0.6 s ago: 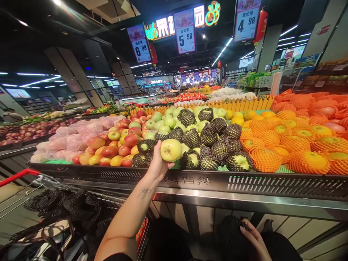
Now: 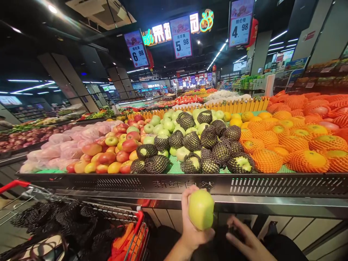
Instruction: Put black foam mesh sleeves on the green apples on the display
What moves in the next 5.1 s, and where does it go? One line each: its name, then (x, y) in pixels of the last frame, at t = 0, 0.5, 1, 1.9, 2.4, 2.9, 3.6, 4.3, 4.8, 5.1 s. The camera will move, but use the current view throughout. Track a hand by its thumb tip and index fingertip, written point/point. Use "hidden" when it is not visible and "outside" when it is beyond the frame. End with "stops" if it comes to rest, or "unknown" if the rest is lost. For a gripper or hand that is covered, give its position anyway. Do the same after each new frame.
green apple: (201, 209) (207, 213) (207, 215) (215, 225) (222, 229) (224, 233) (207, 225) (208, 224) (210, 229) (215, 235)
black foam mesh sleeve: (226, 239) (206, 256) (218, 239) (225, 232) (229, 231) (225, 233) (210, 225) (210, 223) (213, 227) (218, 232)
left hand: (209, 233)/(192, 192) (215, 231)/(202, 199) (201, 230)/(203, 203) (210, 225)/(216, 214) (210, 217)/(210, 226) outside/(212, 211) (218, 238)/(199, 208) (222, 241)/(201, 208) (224, 244)/(202, 213) (230, 260)/(207, 216)
right hand: (228, 237)/(226, 226) outside (214, 222)/(215, 223) (225, 217)/(217, 212) (230, 230)/(223, 217) unknown

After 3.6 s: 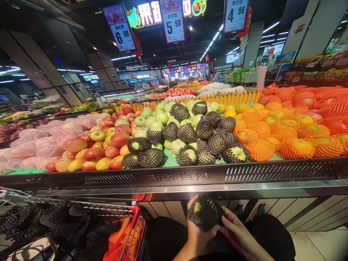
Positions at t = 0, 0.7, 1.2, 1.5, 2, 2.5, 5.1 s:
green apple: (204, 212) (204, 212) (206, 216) (211, 220) (206, 208) (170, 156) (169, 156)
black foam mesh sleeve: (207, 212) (206, 210) (209, 213) (213, 217) (210, 205) (171, 155) (170, 157)
green apple in black mesh: (187, 133) (187, 133) (187, 133) (187, 133) (187, 133) (187, 133) (172, 130)
left hand: (215, 223)/(196, 197) (219, 226)/(198, 198) (221, 228)/(199, 202) (227, 242)/(205, 204) (214, 223)/(200, 191) (174, 165)/(172, 147) (177, 133)/(171, 122)
right hand: (222, 216)/(216, 210) (218, 214)/(213, 210) (228, 210)/(223, 200) (222, 208)/(213, 209) (226, 208)/(216, 199) (226, 211)/(215, 199) (247, 222)/(242, 216)

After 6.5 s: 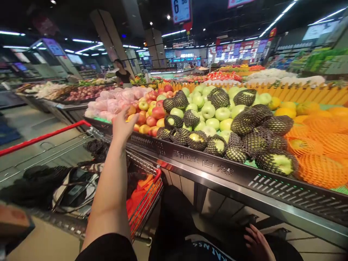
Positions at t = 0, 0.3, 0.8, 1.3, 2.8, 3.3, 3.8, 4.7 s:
black foam mesh sleeve: hidden hidden (134, 173) (200, 210) (236, 199) (237, 211) (227, 215) (223, 217)
left hand: (139, 116)/(130, 108) (118, 164)/(115, 167) (135, 178)/(133, 179) (203, 210)/(200, 209) (225, 199)/(223, 200) (231, 226)/(230, 221) (231, 213)/(227, 213) (227, 210)/(215, 200)
right hand: (257, 232)/(251, 226) (254, 225)/(249, 220) unknown

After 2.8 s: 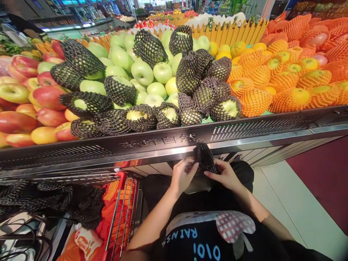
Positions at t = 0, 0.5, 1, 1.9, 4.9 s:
black foam mesh sleeve: (204, 157) (208, 166) (202, 174) (198, 178) (211, 203)
left hand: (196, 163)/(195, 164) (207, 180)/(205, 176) (204, 171)/(201, 171) (200, 171)/(189, 168) (205, 215)/(205, 188)
right hand: (206, 172)/(210, 171) (215, 160)/(216, 156) (210, 170)/(207, 171) (210, 188)/(208, 184) (205, 204)/(203, 197)

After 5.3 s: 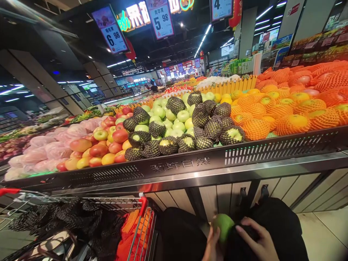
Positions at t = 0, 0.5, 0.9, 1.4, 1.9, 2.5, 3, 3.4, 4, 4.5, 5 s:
green apple: (222, 228) (193, 193) (227, 219) (231, 221) (231, 224) (237, 234) (239, 232) (237, 234) (236, 229) (242, 233) (252, 229)
black foam mesh sleeve: (240, 241) (250, 257) outside (241, 244) (244, 239) (247, 239) (241, 232) (239, 234) (238, 230) (243, 234) (251, 230)
left hand: (216, 226)/(222, 216) (180, 187)/(197, 183) (214, 214)/(238, 225) (226, 223)/(230, 213) (237, 246)/(236, 218) outside/(245, 226) unknown
right hand: (237, 227)/(241, 229) (242, 243)/(245, 247) outside/(232, 260) (238, 234)/(239, 235) (233, 229)/(239, 232) (233, 220)/(236, 220) (244, 224)/(232, 220) unknown

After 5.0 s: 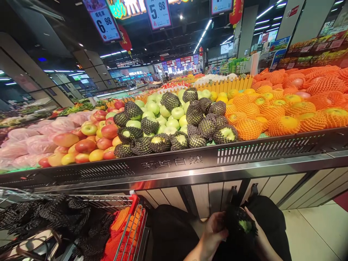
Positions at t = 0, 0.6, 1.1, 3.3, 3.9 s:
green apple: (239, 226) (237, 231) (226, 225) (224, 222) (229, 219)
black foam mesh sleeve: (239, 228) (237, 231) (228, 228) (220, 222) (224, 218)
left hand: (229, 232)/(224, 215) (233, 257)/(229, 215) (226, 250)/(223, 215) (220, 243)/(221, 224) (214, 223)/(211, 214)
right hand: (244, 209)/(236, 210) (235, 207)/(235, 215) (238, 224)/(241, 225) (228, 237)/(223, 206) (229, 235)/(228, 205)

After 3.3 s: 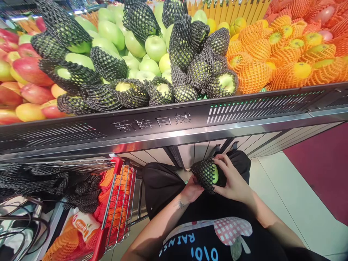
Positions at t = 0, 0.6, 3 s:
green apple: (209, 174) (213, 171) (194, 158)
black foam mesh sleeve: (205, 174) (209, 171) (196, 162)
left hand: (204, 189)/(206, 175) (199, 175)/(197, 169) (199, 173)/(199, 146)

